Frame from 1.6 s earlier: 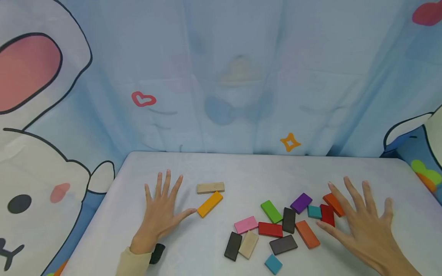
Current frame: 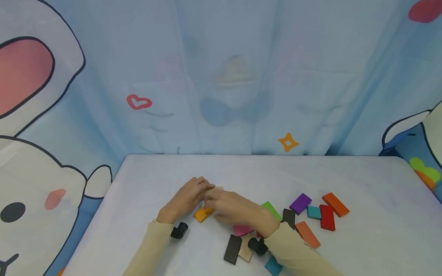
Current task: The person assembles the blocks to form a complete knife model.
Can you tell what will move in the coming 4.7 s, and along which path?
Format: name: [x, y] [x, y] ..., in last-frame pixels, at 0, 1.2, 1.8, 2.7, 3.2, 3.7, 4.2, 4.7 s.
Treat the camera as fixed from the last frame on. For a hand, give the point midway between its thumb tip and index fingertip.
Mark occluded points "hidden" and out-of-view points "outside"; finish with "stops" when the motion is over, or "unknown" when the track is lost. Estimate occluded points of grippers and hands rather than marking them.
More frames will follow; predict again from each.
long yellow block: [207, 210] [231, 206] [248, 190] [236, 191] stops
right hand: [224, 209] [239, 206] [254, 191] [243, 191] [243, 191] [246, 186] [268, 195] [272, 209]

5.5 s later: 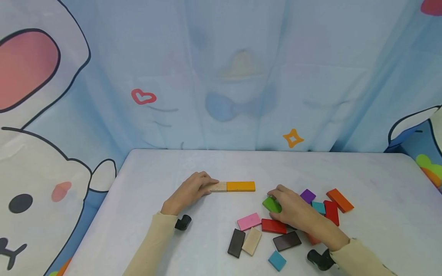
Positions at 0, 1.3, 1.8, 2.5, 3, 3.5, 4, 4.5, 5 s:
green block: [274, 205] [267, 186] stops
right hand: [278, 204] [273, 185] [271, 185] [270, 185] [270, 186] [270, 188] [257, 215] [259, 222] [257, 221]

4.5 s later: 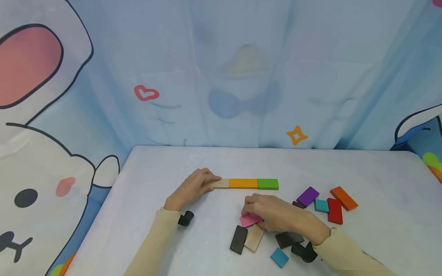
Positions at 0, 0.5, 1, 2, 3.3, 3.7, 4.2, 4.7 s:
pink block: [251, 219] [250, 219] [251, 218] [288, 186] stops
right hand: [261, 219] [259, 218] [260, 219] [294, 188] [293, 185] [294, 185] [297, 181] [312, 195]

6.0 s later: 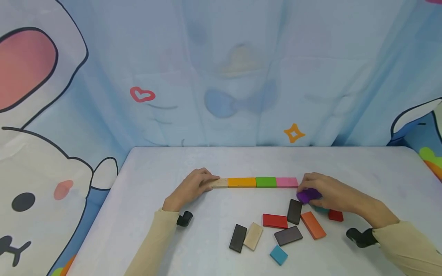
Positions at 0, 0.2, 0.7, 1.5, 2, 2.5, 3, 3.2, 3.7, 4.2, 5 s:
purple block: [309, 195] [311, 191] [313, 181] [308, 182] stops
red block: [275, 221] [275, 221] [275, 221] [275, 221] [275, 221] [275, 221] [275, 221] [275, 221] [274, 220] [271, 206] [268, 195]
right hand: [312, 198] [314, 194] [316, 183] [312, 183] [311, 183] [310, 183] [285, 208] [281, 217] [279, 221] [276, 205] [273, 194]

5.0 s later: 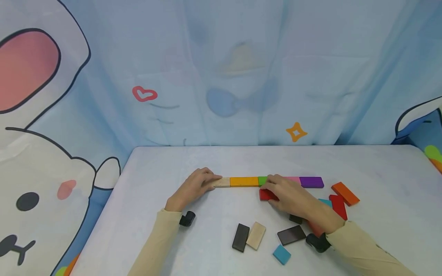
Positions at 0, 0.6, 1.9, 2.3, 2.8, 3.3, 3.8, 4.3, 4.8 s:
short natural wood block: [256, 235] [256, 235] [256, 235] [256, 235] [256, 235] [256, 235] [256, 241] [258, 244] [262, 231]
right hand: [276, 193] [276, 193] [277, 191] [277, 191] [273, 199] [264, 233] [265, 241] [267, 244] [269, 232]

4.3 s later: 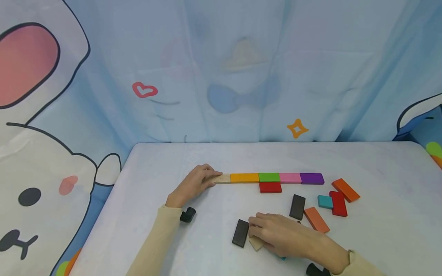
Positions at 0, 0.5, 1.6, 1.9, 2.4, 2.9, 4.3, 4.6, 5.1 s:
short natural wood block: [258, 240] [262, 228] [249, 192] [250, 191] [249, 189] stops
right hand: [267, 240] [269, 228] [257, 190] [258, 190] [257, 188] [258, 187] [282, 190] [282, 190] [299, 207]

